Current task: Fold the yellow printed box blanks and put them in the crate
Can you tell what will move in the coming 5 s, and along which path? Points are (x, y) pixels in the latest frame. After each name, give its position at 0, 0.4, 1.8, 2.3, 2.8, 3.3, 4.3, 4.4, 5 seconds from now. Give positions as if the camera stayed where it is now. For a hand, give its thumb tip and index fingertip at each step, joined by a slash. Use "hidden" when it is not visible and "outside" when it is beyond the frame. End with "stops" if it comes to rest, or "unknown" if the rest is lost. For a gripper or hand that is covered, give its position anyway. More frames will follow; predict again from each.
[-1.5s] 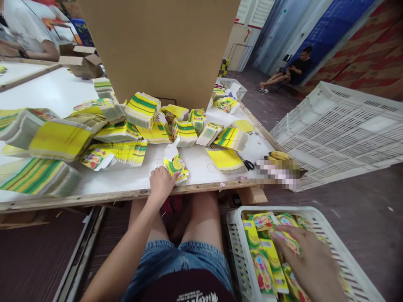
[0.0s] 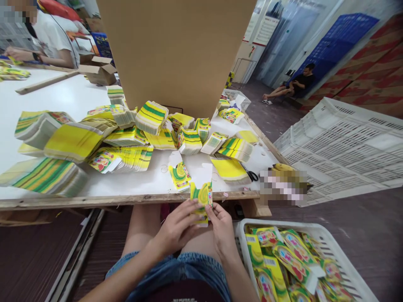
yellow printed box blank: (201, 200) (199, 206) (200, 216) (199, 224) (197, 227) (203, 238) (208, 234) (211, 237) hidden
left hand: (195, 225)/(203, 216) (191, 203)/(195, 208) (193, 214)/(197, 217) (197, 219)/(203, 223) (196, 212)/(201, 213) (201, 233)/(200, 211) (206, 229)/(209, 209) (211, 233)/(214, 214) (174, 186)/(169, 192)
right hand: (205, 204)/(203, 204) (204, 209)/(200, 206) (204, 219)/(208, 200) (203, 221)/(207, 216) (206, 219)/(205, 214) (213, 220)/(210, 213) (211, 222)/(208, 207) (216, 220)/(210, 210) (234, 239)/(230, 240)

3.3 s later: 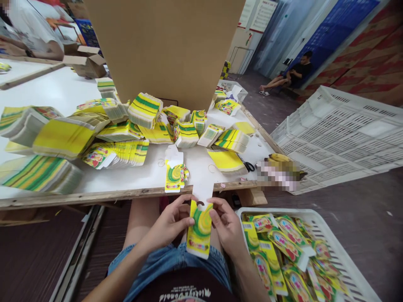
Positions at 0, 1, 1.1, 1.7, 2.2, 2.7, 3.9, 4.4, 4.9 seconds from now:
yellow printed box blank: (174, 174) (174, 174) (174, 174) (174, 172) (203, 221) (197, 218) (203, 224) (239, 218) (250, 228)
left hand: (198, 222)/(198, 202) (204, 219)/(207, 200) (208, 222)/(211, 204) (171, 179)/(167, 185) (204, 222)/(210, 218) (197, 205)/(201, 202) (202, 220)/(206, 202) (206, 202)/(206, 188) (177, 177)/(172, 182)
right hand: (210, 210)/(207, 203) (208, 212)/(206, 198) (213, 210)/(208, 200) (231, 227)/(227, 228) (204, 212)/(209, 205) (204, 210)/(203, 210) (207, 214)/(208, 203) (241, 213)/(241, 205) (236, 215)/(236, 209)

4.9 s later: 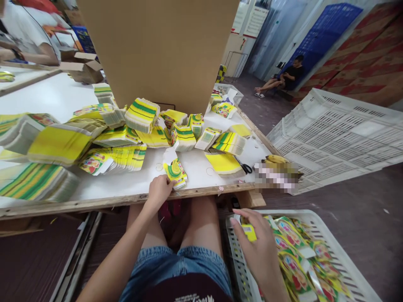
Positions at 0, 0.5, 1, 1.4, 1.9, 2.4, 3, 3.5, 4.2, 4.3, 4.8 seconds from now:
small stack of yellow box blanks: (175, 172) (176, 174) (172, 173) (162, 171) (160, 171) (168, 215) (170, 175) (171, 172) (168, 175) stops
thin rubber band: hidden hidden hidden (173, 176) (177, 180) (203, 163) (201, 166) (200, 172) stops
yellow printed box blank: hidden hidden hidden hidden hidden hidden hidden hidden (175, 184) (178, 190) (182, 223)
left hand: (175, 181)/(171, 186) (178, 183)/(176, 176) (173, 181)/(173, 170) (161, 170)/(157, 166) (160, 174)/(153, 169) (170, 206)/(175, 195) (170, 168)/(171, 165) (169, 177)/(167, 170) (170, 184)/(173, 184) (175, 192)/(178, 192) (187, 207)/(195, 209)
right hand: (234, 219)/(234, 213) (198, 204)/(195, 202) (174, 166)/(176, 163) (175, 178)/(175, 179) (180, 179)/(181, 187) (202, 162)/(202, 170) (200, 166)/(199, 163) (177, 181)/(177, 175) (186, 185)/(190, 170) (186, 193)/(188, 176) (190, 203)/(194, 194)

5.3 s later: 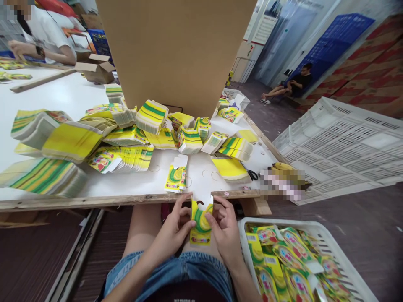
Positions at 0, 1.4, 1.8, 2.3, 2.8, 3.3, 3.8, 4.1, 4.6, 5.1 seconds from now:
yellow printed box blank: (201, 221) (208, 235) (236, 251) (282, 278) stops
yellow printed box blank: (176, 175) (176, 175) (177, 174) (194, 191) (209, 233) (208, 227) (208, 245) (205, 232) (213, 240) (313, 288)
left hand: (197, 221)/(192, 196) (210, 232)/(212, 211) (176, 182)/(169, 177) (182, 196)/(183, 200) (209, 231)/(217, 226) (203, 224)/(199, 199) (205, 237)/(204, 210) (205, 228)/(206, 209) (212, 228)/(213, 211) (171, 180)/(168, 181)
right hand: (208, 213)/(212, 199) (218, 218)/(212, 206) (268, 245)/(273, 233) (207, 214)/(208, 194) (212, 217)/(216, 211) (216, 219)/(219, 204) (222, 218)/(218, 208) (212, 222)/(210, 209) (220, 220)/(216, 211) (239, 234)/(239, 226)

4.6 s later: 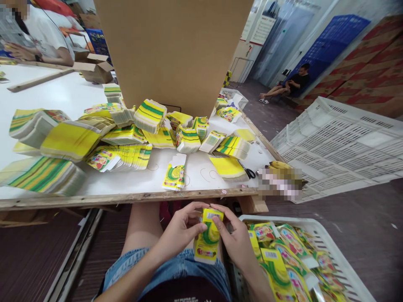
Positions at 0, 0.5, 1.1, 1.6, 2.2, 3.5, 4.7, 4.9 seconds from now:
yellow printed box blank: (209, 235) (302, 277) stops
yellow printed box blank: (174, 174) (175, 171) (212, 206) (208, 231) (208, 224) (208, 227) hidden hidden
yellow printed box blank: hidden hidden (174, 174) (174, 174) (174, 174) (174, 174) (186, 184) (198, 207)
left hand: (209, 224)/(210, 208) (169, 178)/(166, 179) (204, 217)/(200, 224) (212, 222)/(220, 219) (206, 222)/(204, 202) (208, 224)/(209, 204) (179, 188)/(178, 192) (196, 210)/(194, 216)
right hand: (217, 217)/(213, 207) (236, 230)/(236, 223) (211, 215)/(217, 194) (213, 214)/(218, 206) (216, 216)/(214, 204) (212, 220)/(210, 206) (207, 212)/(207, 197) (203, 211)/(209, 194)

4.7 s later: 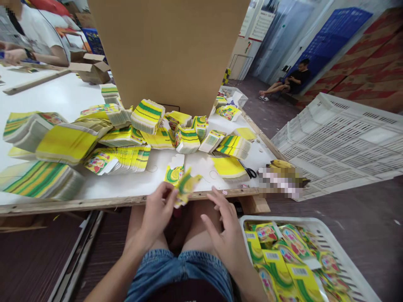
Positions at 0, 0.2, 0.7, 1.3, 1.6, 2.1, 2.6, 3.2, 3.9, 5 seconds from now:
yellow printed box blank: (184, 187) (197, 211) (199, 231) (206, 243) (209, 248) (207, 234) (206, 232) (210, 232) (230, 239) hidden
yellow printed box blank: hidden (174, 176) (174, 176) (174, 176) (174, 176) (174, 176) (174, 176) (174, 176) (174, 176) (205, 227)
left hand: (177, 191)/(177, 195) (196, 214)/(193, 220) (203, 222)/(210, 218) (205, 239)/(202, 217) (207, 243)/(205, 211) (207, 234)/(210, 211) (208, 231)/(210, 207) (211, 227)/(210, 207) (208, 211)/(212, 204) (208, 227)/(214, 228)
right hand: (207, 216)/(207, 200) (203, 214)/(209, 197) (210, 216)/(216, 205) (215, 221)/(209, 221) (220, 220)/(214, 226) (213, 222)/(212, 208) (213, 218)/(210, 206) (217, 213)/(214, 207) (240, 218)/(235, 213) (207, 213)/(213, 211)

